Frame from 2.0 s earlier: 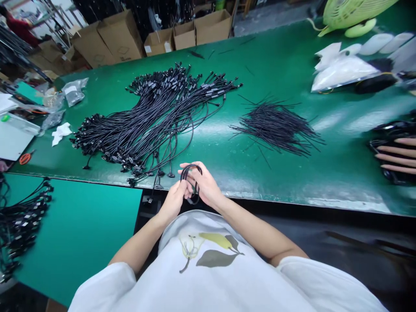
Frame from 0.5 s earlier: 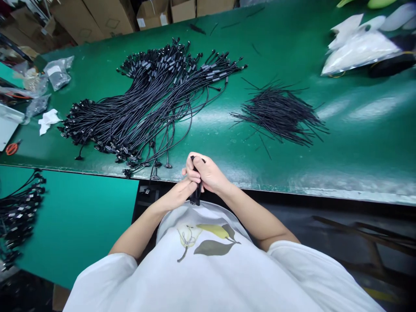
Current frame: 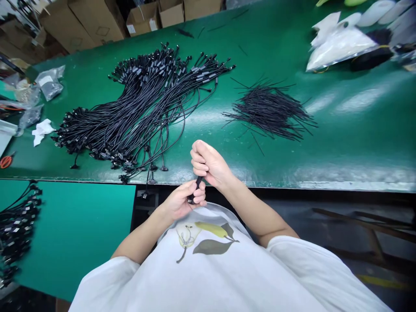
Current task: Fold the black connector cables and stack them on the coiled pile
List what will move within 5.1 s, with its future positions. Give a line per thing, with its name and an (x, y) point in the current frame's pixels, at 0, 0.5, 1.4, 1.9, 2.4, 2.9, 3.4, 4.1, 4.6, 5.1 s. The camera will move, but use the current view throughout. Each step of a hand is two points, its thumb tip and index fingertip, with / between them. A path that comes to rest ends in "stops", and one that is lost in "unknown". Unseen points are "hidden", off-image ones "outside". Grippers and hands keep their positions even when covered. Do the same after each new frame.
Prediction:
black connector cable: (197, 185) (221, 168) (224, 152) (224, 154) (206, 148) (178, 182) (175, 166) (159, 175) (189, 152) (247, 153)
black twist tie: hidden hidden hidden (292, 106) (199, 158) hidden hidden (173, 162) (191, 156) hidden
left hand: (197, 181)/(202, 188) (206, 177)/(204, 186) (202, 168)/(202, 177) (202, 168)/(202, 177) (202, 158)/(209, 156) (197, 173)/(201, 176) (190, 159)/(198, 152) (167, 152)/(185, 164) (191, 160)/(194, 151) (223, 172)/(223, 164)
right hand: (196, 141)/(199, 153) (211, 162)/(202, 161) (306, 104)/(297, 105) (295, 103)/(289, 106) (208, 165)/(206, 166) (199, 177)/(201, 176) (193, 158)/(194, 161) (183, 169)/(187, 174) (192, 155)/(198, 167) (220, 154)/(211, 164)

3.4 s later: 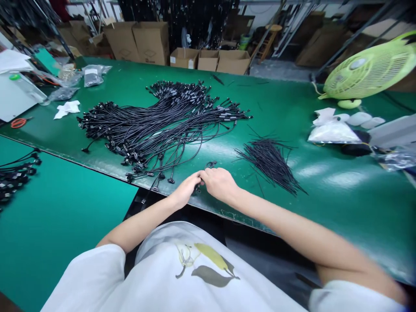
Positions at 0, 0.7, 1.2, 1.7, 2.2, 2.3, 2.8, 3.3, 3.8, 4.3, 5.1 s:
black connector cable: (202, 179) (193, 183) (218, 172) (249, 188) (278, 205) (305, 208) (380, 202) stops
black connector cable: hidden hidden hidden hidden hidden hidden (182, 151) (178, 150) (165, 124) (175, 177) (181, 180)
black twist tie: hidden (188, 176) (206, 176) hidden hidden hidden hidden hidden hidden hidden hidden
left hand: (202, 178)/(210, 175) (188, 165)/(198, 182) (207, 180)/(209, 173) (229, 201)/(229, 193) (251, 221)/(253, 214) (240, 211)/(244, 205) (173, 166)/(174, 167) (140, 181)/(143, 177) (117, 170)/(115, 180) (168, 182)/(174, 189) (183, 185)/(186, 189)
right hand: (204, 179)/(203, 181) (195, 185)/(196, 191) (208, 175)/(208, 188) (232, 183)/(220, 190) (273, 196)/(259, 206) (300, 194)/(286, 204) (330, 178)/(327, 171) (198, 137)/(196, 139) (210, 79)/(212, 87) (180, 173)/(186, 173) (185, 185)/(188, 186)

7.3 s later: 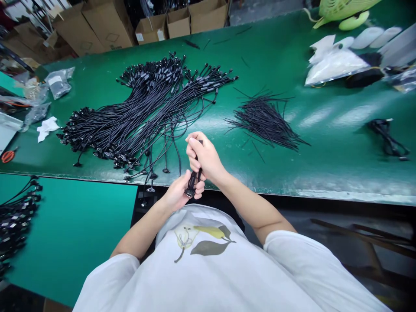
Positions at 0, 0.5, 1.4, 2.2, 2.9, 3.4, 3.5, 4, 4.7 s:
black connector cable: (195, 175) (189, 170) (207, 161) (214, 163) (203, 174) (198, 190) (202, 180) (199, 152) (199, 157)
black twist tie: hidden hidden hidden (281, 132) hidden hidden hidden (201, 156) (198, 163)
left hand: (193, 168)/(203, 179) (192, 169)/(192, 182) (210, 166)/(206, 175) (216, 167)/(213, 177) (205, 176)/(205, 181) (207, 189)/(203, 190) (204, 185)/(206, 181) (189, 159)/(202, 170) (198, 167)/(203, 160)
right hand: (189, 137)/(188, 140) (197, 158)/(194, 149) (269, 134)/(263, 133) (281, 133)/(278, 134) (206, 180)/(202, 182) (203, 185)/(209, 185) (201, 177)/(206, 179) (201, 158)/(202, 165) (197, 161)/(203, 173)

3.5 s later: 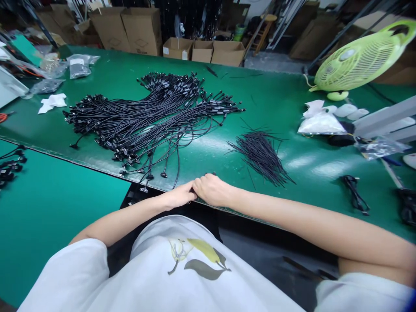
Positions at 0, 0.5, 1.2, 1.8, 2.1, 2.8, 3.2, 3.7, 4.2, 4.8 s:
black connector cable: (197, 191) (202, 163) (201, 168) (217, 177) hidden hidden hidden hidden hidden hidden
black connector cable: hidden hidden hidden hidden hidden hidden hidden (161, 130) (155, 86) (139, 107)
left hand: (199, 196)/(201, 192) (193, 168)/(201, 181) (198, 177)/(204, 172) (219, 191)/(216, 185) (207, 188)/(205, 182) (168, 176)/(177, 170) (159, 142)/(159, 140) (157, 140)/(157, 138) (125, 100)/(132, 103) (81, 132)/(85, 141)
right hand: (197, 188)/(200, 191) (202, 170)/(201, 176) (199, 171)/(201, 184) (216, 168)/(213, 178) unknown

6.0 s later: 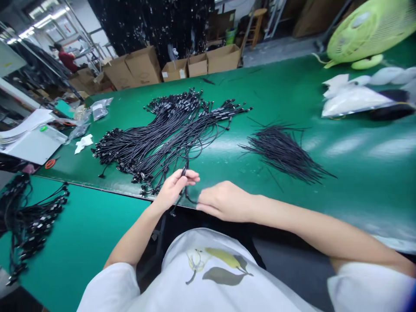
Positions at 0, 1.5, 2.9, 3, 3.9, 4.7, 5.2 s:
black connector cable: (185, 178) (198, 212) (226, 187) (225, 187) (214, 185) (216, 193) (205, 179)
black twist tie: hidden hidden hidden (296, 162) (213, 193) (209, 185) (206, 179)
left hand: (187, 176)/(193, 178) (206, 200)/(203, 211) (228, 192)/(224, 200) (227, 191)/(224, 200) (214, 189)/(218, 182) (217, 205)/(215, 205) (200, 176)/(211, 186)
right hand: (199, 207)/(208, 210) (207, 201)/(203, 194) (301, 161)/(297, 162) (301, 162)/(295, 163) (218, 198)/(218, 201) (217, 198)/(220, 203) (211, 176)/(212, 184)

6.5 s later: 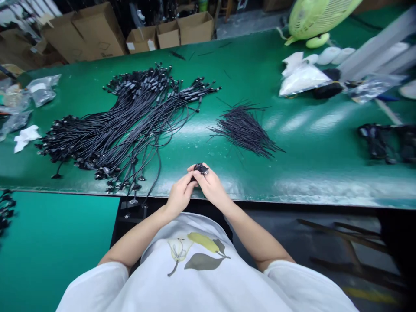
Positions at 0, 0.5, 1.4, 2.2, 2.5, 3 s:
black connector cable: (198, 172) (220, 186) hidden hidden hidden hidden
black connector cable: hidden hidden hidden (125, 153) (126, 153) (115, 157)
left hand: (195, 181)/(196, 175) (219, 193)/(221, 198) (128, 156)/(132, 154) (122, 201)/(120, 193) (110, 199)/(109, 198) (49, 199)/(56, 203)
right hand: (193, 171)/(189, 170) (229, 172)/(223, 174) (243, 134)/(238, 132) (139, 140)/(136, 139) (138, 133)/(140, 134) (137, 147)/(142, 150)

